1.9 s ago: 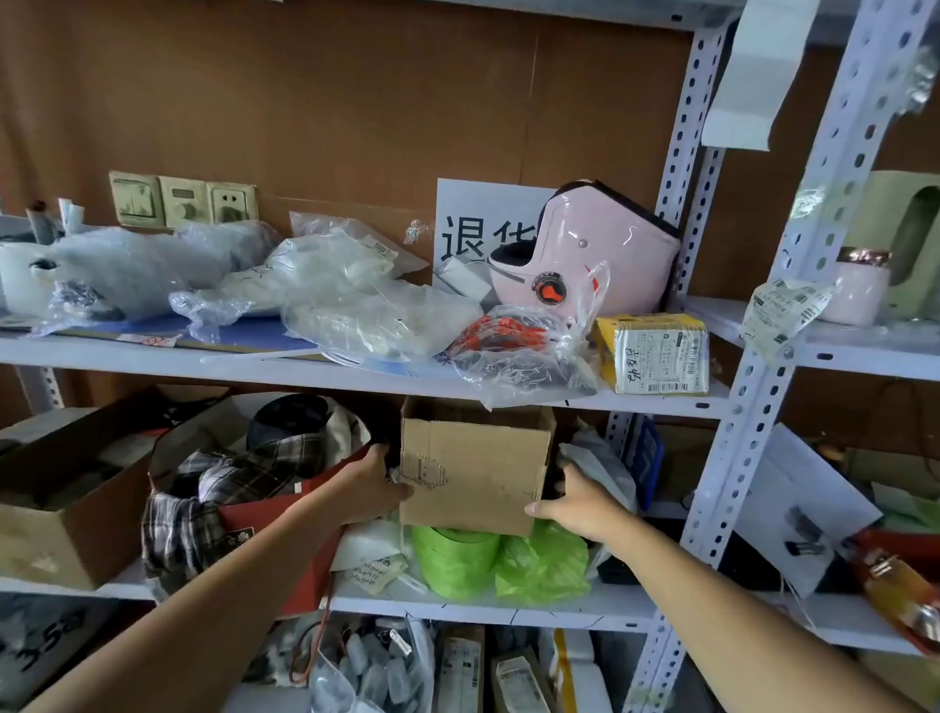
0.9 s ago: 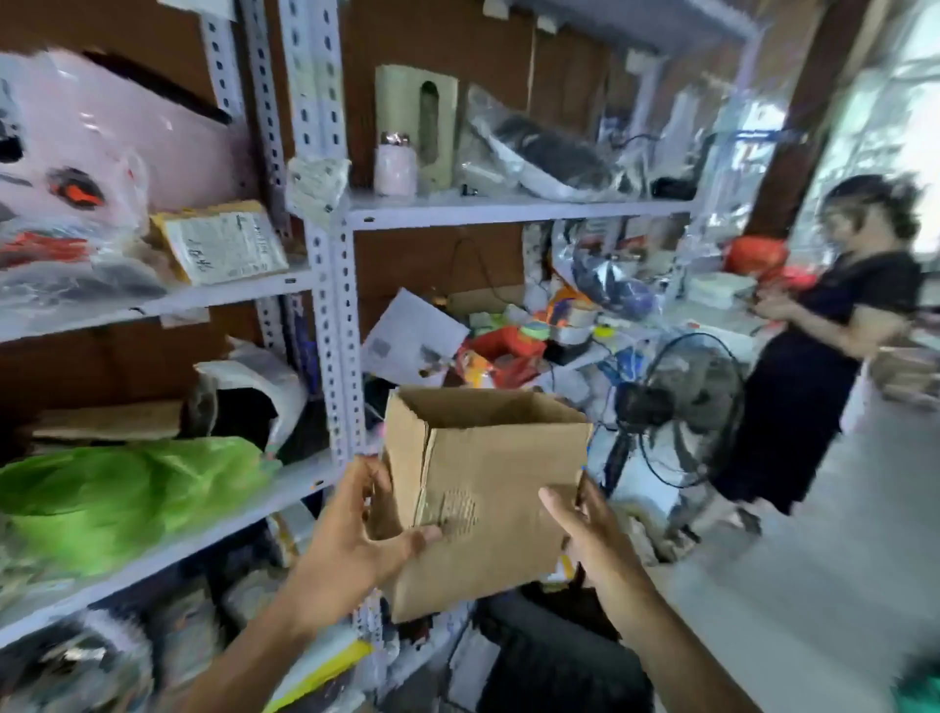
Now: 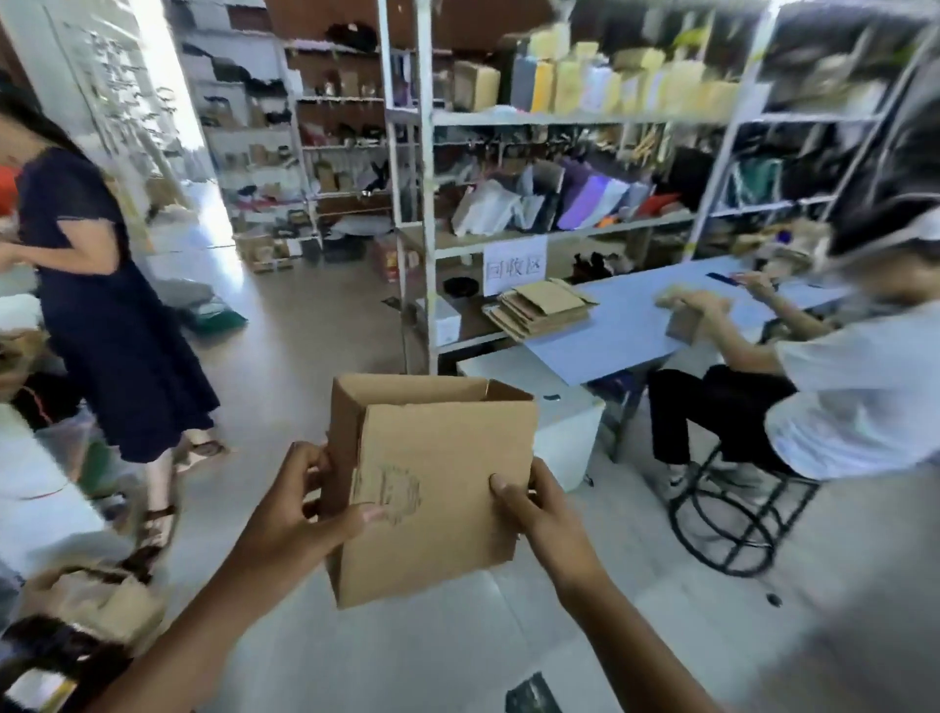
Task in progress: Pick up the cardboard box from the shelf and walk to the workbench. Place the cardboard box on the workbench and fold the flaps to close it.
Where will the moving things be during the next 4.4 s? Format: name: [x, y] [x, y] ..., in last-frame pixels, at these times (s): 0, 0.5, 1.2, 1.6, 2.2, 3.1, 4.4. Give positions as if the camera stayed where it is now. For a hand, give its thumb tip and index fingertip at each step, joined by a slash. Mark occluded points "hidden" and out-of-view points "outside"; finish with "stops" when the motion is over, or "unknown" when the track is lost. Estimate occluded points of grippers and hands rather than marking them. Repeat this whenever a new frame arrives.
small brown cardboard box: [432, 482] [681, 464] outside outside outside outside outside
left hand: [384, 517]/[351, 470] [640, 437]/[622, 414] outside outside outside outside outside
right hand: [496, 474]/[497, 457] [745, 484]/[747, 483] outside outside outside outside outside

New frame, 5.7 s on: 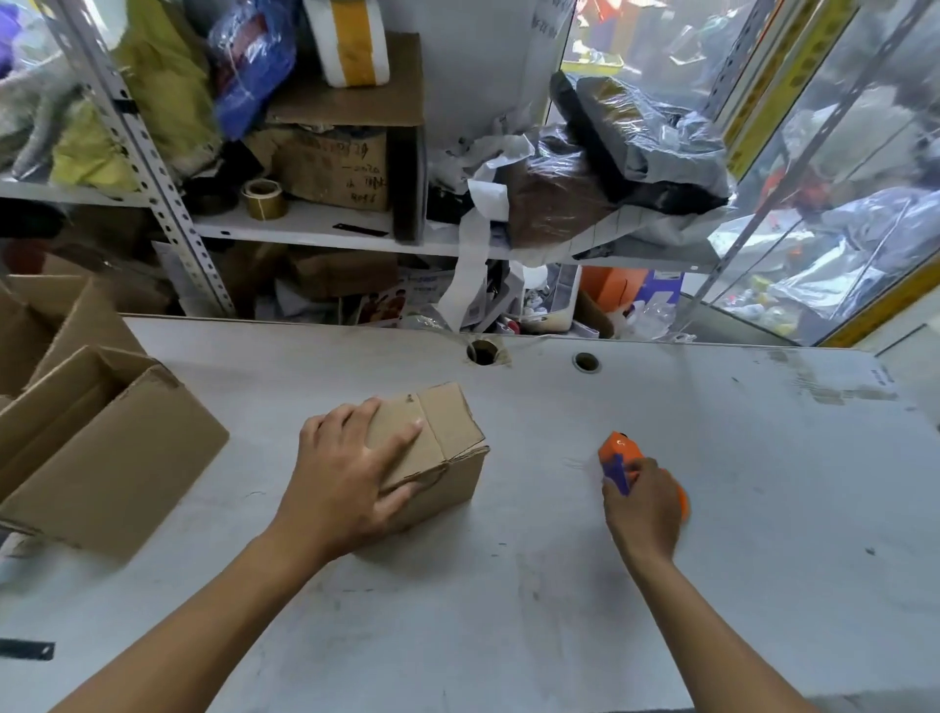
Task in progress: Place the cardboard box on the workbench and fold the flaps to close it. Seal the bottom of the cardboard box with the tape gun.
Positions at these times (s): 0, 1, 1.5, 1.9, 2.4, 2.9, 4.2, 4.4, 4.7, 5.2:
small brown cardboard box: [423, 459] [396, 513] [396, 513] [396, 513] [396, 513] [396, 513] [413, 472] stops
orange and blue tape gun: [634, 473] [501, 497] [486, 521] [483, 530] [473, 538] [467, 570] [444, 572] [444, 569] [441, 575] [450, 580]
left hand: [418, 481]/[411, 427] [489, 413]/[501, 423] [463, 446]/[447, 478] [451, 461]/[456, 468] [425, 431]/[423, 440] [399, 414]/[397, 424] [415, 490]/[404, 454] stops
right hand: [606, 483]/[625, 475] [511, 522]/[512, 456] [496, 550]/[493, 476] [492, 557]/[486, 483] [479, 549]/[477, 492] [468, 578]/[471, 530] [443, 574]/[456, 529] [432, 561]/[445, 522] [432, 560]/[438, 539] [441, 558]/[438, 560]

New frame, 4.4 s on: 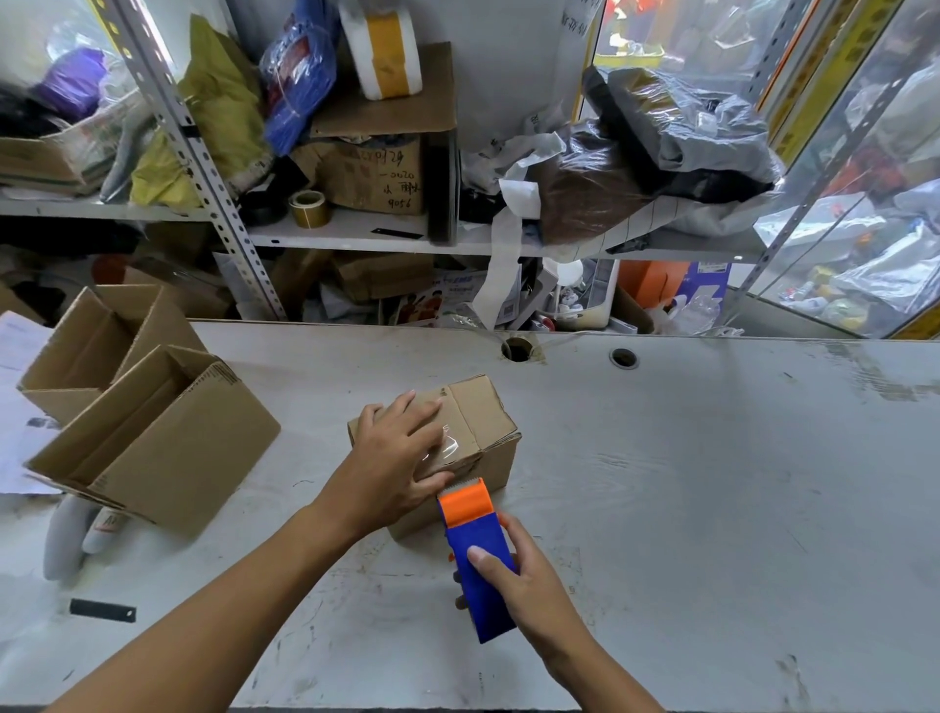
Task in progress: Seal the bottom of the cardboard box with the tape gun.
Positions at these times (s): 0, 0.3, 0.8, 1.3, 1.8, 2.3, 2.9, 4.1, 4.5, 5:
small brown cardboard box: [445, 451] [445, 448] [445, 454] [432, 453] [430, 438] [445, 442] [450, 451] stops
orange and blue tape gun: [479, 557] [476, 561] [485, 568] [476, 537] [479, 554] [494, 562] [542, 571] [491, 562] [499, 556] [504, 550]
left hand: [448, 477]/[439, 443] [447, 473]/[438, 441] [449, 477]/[435, 445] [452, 474]/[437, 440] [440, 480]/[432, 436] [450, 475]/[437, 418] [503, 472]/[506, 493] [437, 469]/[447, 477] [426, 402]/[434, 405] [427, 412]/[438, 413]
right hand: [465, 545]/[478, 509] [466, 544]/[471, 525] [474, 542]/[471, 545] [449, 516]/[464, 516] [465, 528]/[482, 526] [483, 544]/[489, 538] [519, 571]/[527, 510] [480, 554]/[480, 505] [490, 539]/[493, 513] [495, 531]/[502, 511]

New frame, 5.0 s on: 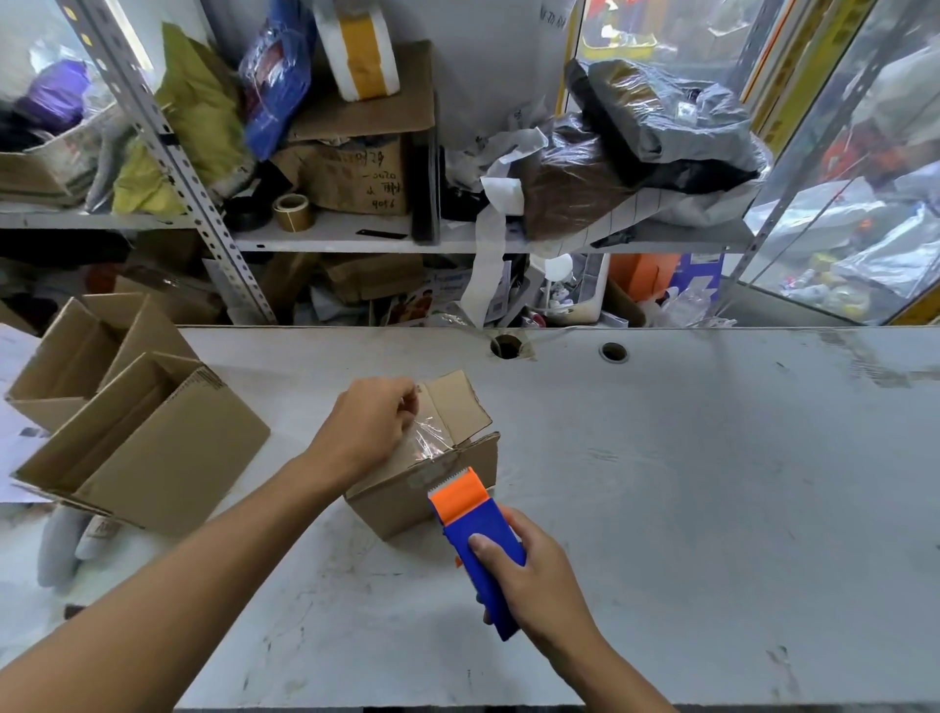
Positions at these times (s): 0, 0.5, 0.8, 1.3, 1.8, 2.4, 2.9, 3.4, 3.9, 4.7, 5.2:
small brown cardboard box: [423, 456] [432, 448] [429, 449] [431, 452] [430, 450] [412, 438] [414, 438] [410, 444] [377, 441] stops
orange and blue tape gun: [479, 548] [477, 545] [478, 543] [490, 572] [477, 536] [530, 500] [540, 529] stops
left hand: [408, 412]/[417, 413] [455, 468]/[430, 425] [450, 462]/[429, 427] [451, 463]/[428, 423] [453, 468]/[430, 423] [435, 490]/[426, 427] [444, 467]/[437, 387] [433, 475]/[423, 388] [387, 465]/[381, 478] [407, 472]/[399, 379] [401, 483]/[396, 384]
right hand: [473, 530]/[481, 510] [468, 531]/[472, 508] [472, 537]/[474, 515] [485, 555]/[483, 556] [448, 513]/[472, 507] [513, 503]/[551, 472] [476, 497]/[475, 491] [462, 490]/[452, 494] [434, 465]/[436, 476] [420, 484]/[406, 429] [429, 442]/[423, 432]

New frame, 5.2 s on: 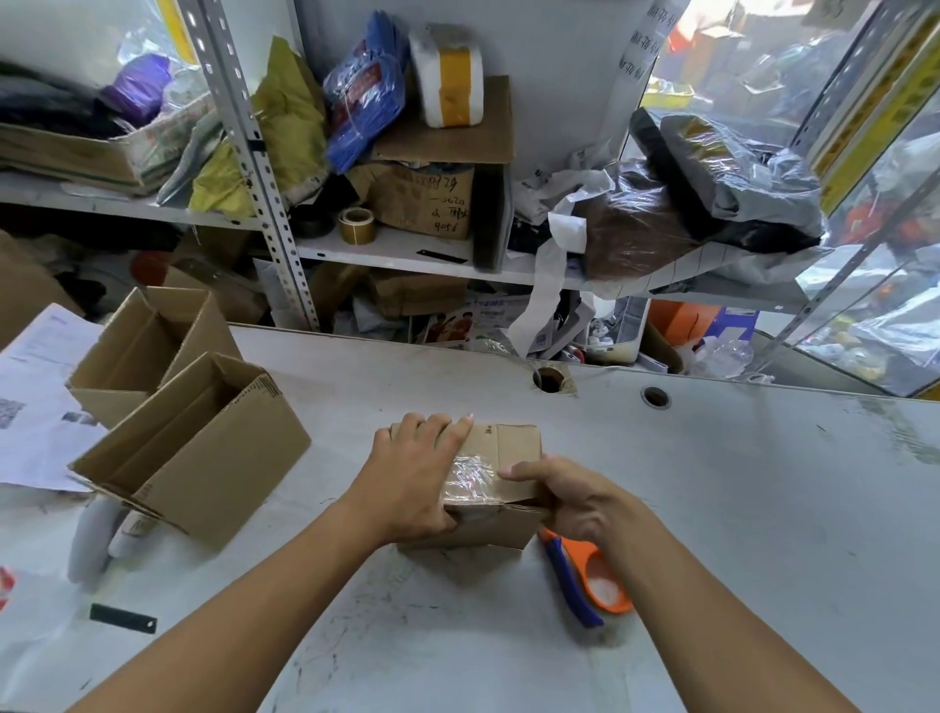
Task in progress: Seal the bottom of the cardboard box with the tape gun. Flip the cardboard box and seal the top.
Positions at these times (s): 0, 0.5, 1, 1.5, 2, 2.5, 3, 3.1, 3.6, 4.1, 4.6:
small brown cardboard box: [473, 482] [462, 490] [465, 488] [438, 411] [423, 444] [433, 482] [427, 439] [431, 439] [437, 482] [442, 481] [432, 441]
orange and blue tape gun: [585, 575] [585, 575] [585, 575] [585, 575] [585, 575] [585, 575] [585, 575] [585, 575] [573, 556] [579, 529] [516, 518]
left hand: [464, 518]/[464, 415] [486, 520]/[499, 432] [485, 510]/[497, 429] [375, 388]/[381, 380] [384, 396]/[389, 407] [401, 498]/[407, 445] [444, 453]/[413, 433] [450, 447]/[415, 428] [420, 446]/[389, 378] [413, 486]/[465, 408] [447, 455]/[415, 369]
right hand: [497, 479]/[487, 466] [490, 498]/[480, 482] [486, 493]/[479, 484] [489, 471]/[513, 417] [466, 505]/[487, 403] [475, 518]/[505, 422] [433, 485]/[491, 428] [398, 518]/[445, 451] [544, 599]/[543, 544] [568, 542]/[583, 546] [497, 509]/[507, 531]

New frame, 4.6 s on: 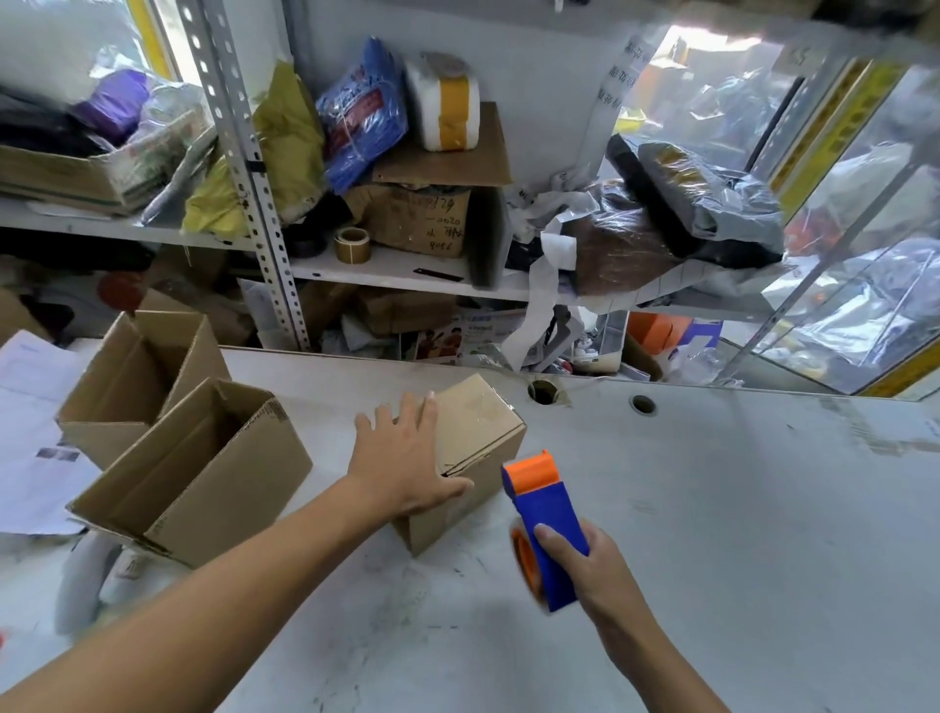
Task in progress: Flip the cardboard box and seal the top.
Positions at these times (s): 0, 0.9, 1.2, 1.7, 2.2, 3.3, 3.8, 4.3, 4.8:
small brown cardboard box: [455, 459] [484, 448] [484, 448] [484, 448] [484, 448] [482, 444] stops
orange and blue tape gun: [543, 529] [541, 533] [522, 526] [525, 537] [528, 525] [523, 527] [522, 529] [527, 555] [519, 546]
left hand: [470, 471]/[431, 388] [487, 465]/[488, 474] [467, 447]/[471, 457] [450, 423]/[451, 426] [450, 414]/[452, 412] [459, 490]/[460, 445] [453, 485]/[457, 449] [457, 487]/[456, 446] [469, 470]/[445, 450]
right hand: [531, 522]/[540, 543] [521, 549]/[520, 537] [499, 534]/[502, 531] [508, 539]/[507, 543] [512, 530]/[507, 527] [509, 529]/[505, 529] [508, 530]/[506, 533] [514, 553]/[515, 562] [504, 537]/[508, 553]

